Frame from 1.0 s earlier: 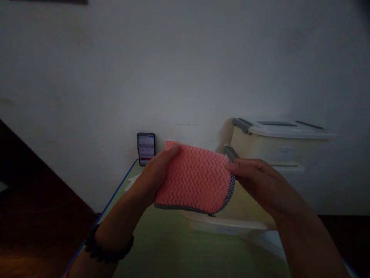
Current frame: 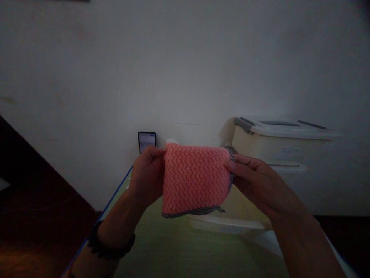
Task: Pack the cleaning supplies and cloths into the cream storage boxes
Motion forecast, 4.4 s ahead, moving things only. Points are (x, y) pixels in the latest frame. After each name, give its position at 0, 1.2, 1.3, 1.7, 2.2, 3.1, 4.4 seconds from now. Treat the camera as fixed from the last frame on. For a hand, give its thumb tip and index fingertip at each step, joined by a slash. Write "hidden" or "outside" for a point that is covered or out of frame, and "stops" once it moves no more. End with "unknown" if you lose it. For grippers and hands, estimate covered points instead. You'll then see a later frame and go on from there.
pink cloth with checkered trim: (197, 178) (207, 164) (207, 162) (205, 163) (201, 163) (205, 168) (206, 170)
right hand: (223, 163)/(218, 167) (234, 152)/(218, 154) (234, 152)/(218, 155) (235, 151)/(216, 153) (226, 158)/(214, 158) (230, 154)/(227, 160) (215, 179)/(212, 155)

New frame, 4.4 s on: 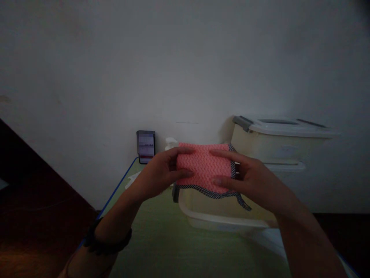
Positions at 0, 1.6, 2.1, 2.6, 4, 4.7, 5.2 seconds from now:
pink cloth with checkered trim: (204, 169) (200, 200) (201, 200) hidden (215, 200) stops
white fabric glove: hidden (156, 180) (156, 180) (164, 187) hidden (186, 177) (207, 181)
left hand: (194, 175)/(194, 153) (191, 178)/(190, 161) (171, 170)/(172, 168) (163, 182)/(163, 183) (178, 153)/(171, 144) (192, 168)/(189, 165) (202, 183)/(209, 181)
right hand: (214, 178)/(210, 154) (214, 213)/(196, 199) (202, 194)/(194, 183) unknown

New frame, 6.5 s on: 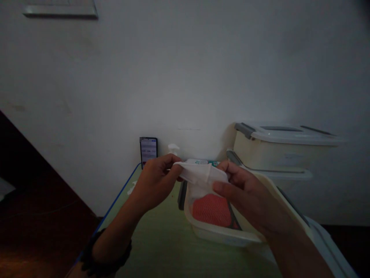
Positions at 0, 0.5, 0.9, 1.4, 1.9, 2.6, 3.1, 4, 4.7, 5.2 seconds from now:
white fabric glove: (201, 178) (198, 187) (200, 193) (180, 200) (219, 171) (215, 168) (217, 168) (215, 172) (220, 170) (219, 172)
left hand: (182, 167)/(186, 171) (177, 184)/(182, 175) (195, 180)/(182, 173) (196, 185)/(185, 178) (182, 165)/(178, 158) (187, 162)/(185, 171) (195, 181)/(182, 154) (197, 183)/(184, 173) (190, 172)/(190, 181) (190, 169)/(186, 181)
right hand: (213, 183)/(216, 183) (210, 176)/(217, 191) (209, 188)/(207, 209) (200, 199)/(205, 154) (246, 157)/(229, 163) (235, 164)/(222, 162) (228, 168)/(220, 168) (225, 175)/(221, 183) (236, 173)/(228, 175) (234, 175)/(228, 182)

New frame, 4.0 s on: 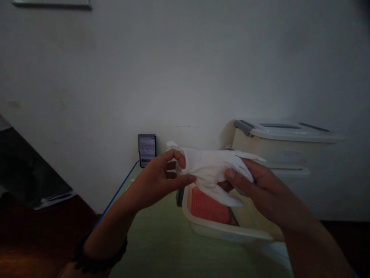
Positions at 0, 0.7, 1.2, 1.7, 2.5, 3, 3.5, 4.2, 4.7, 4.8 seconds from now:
white fabric glove: (213, 169) (218, 167) (217, 169) (213, 175) (204, 193) (217, 176) (212, 172) (220, 178) (221, 173) (221, 172)
left hand: (194, 179)/(182, 169) (188, 168)/(187, 178) (188, 165)/(184, 178) (187, 161)/(187, 168) (201, 182)/(196, 178) (200, 190)/(198, 186) (189, 165)/(187, 168) (201, 200)/(197, 195) (205, 192)/(212, 173) (207, 205)/(212, 182)
right hand: (223, 172)/(219, 179) (234, 169)/(227, 172) (232, 171)/(227, 179) (228, 192)/(216, 181) (216, 179)/(214, 187) (239, 154)/(233, 158) (222, 178)/(217, 169) (238, 157)/(233, 161) (246, 150)/(241, 152) (247, 149)/(242, 152)

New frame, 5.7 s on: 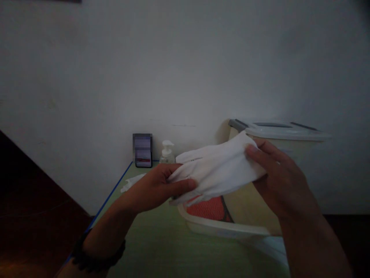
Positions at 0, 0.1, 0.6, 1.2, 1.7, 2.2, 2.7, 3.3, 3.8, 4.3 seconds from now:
white fabric glove: (219, 169) (221, 166) (222, 164) (211, 171) (219, 168) (232, 167) (234, 172) (219, 185) (217, 183) (217, 182)
left hand: (196, 185)/(190, 193) (195, 182)/(186, 194) (193, 173)/(192, 186) (195, 185)/(191, 173) (197, 186)/(191, 172) (188, 171)/(189, 179) (192, 184)/(189, 188) (198, 182)/(199, 178) (198, 177)/(198, 174) (198, 182)/(195, 185)
right hand: (244, 146)/(243, 149) (250, 144)/(251, 146) (252, 143)/(250, 145) (225, 162)/(224, 162) (239, 154)/(245, 152) (245, 153)/(250, 153) (241, 152)/(246, 149) (231, 158)/(225, 152) (234, 153)/(234, 153) (233, 156)/(234, 153)

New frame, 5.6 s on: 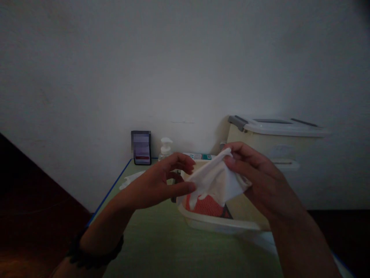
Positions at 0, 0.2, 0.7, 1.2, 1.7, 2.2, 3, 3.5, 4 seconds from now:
white fabric glove: (216, 180) (215, 181) (214, 177) (213, 179) (213, 181) (211, 178) (232, 196) stops
left hand: (195, 188)/(194, 172) (197, 191)/(199, 181) (194, 182)/(194, 185) (191, 181)/(191, 180) (194, 185)/(191, 187) (193, 190)/(194, 165) (209, 194)/(214, 191) (215, 197)/(211, 202) (213, 226)/(217, 218)
right hand: (225, 157)/(225, 153) (225, 158)/(224, 154) (226, 154)/(226, 151) (227, 157)/(227, 152) (231, 153)/(232, 151) (232, 157)/(233, 155) (241, 177)/(239, 183) unknown

